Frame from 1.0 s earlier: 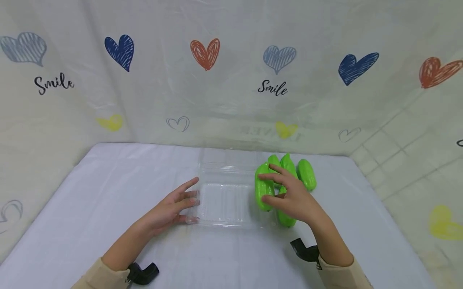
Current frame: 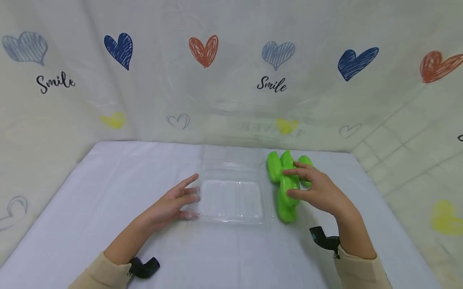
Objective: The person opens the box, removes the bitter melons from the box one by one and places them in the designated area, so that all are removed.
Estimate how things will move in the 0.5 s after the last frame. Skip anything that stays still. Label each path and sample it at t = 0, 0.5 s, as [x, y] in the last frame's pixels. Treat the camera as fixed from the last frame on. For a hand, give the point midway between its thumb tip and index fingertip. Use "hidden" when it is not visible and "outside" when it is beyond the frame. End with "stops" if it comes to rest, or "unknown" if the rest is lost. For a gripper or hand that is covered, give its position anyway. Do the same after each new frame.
green bitter melon: [290, 185] [303, 191]
right hand: [292, 183] [304, 188]

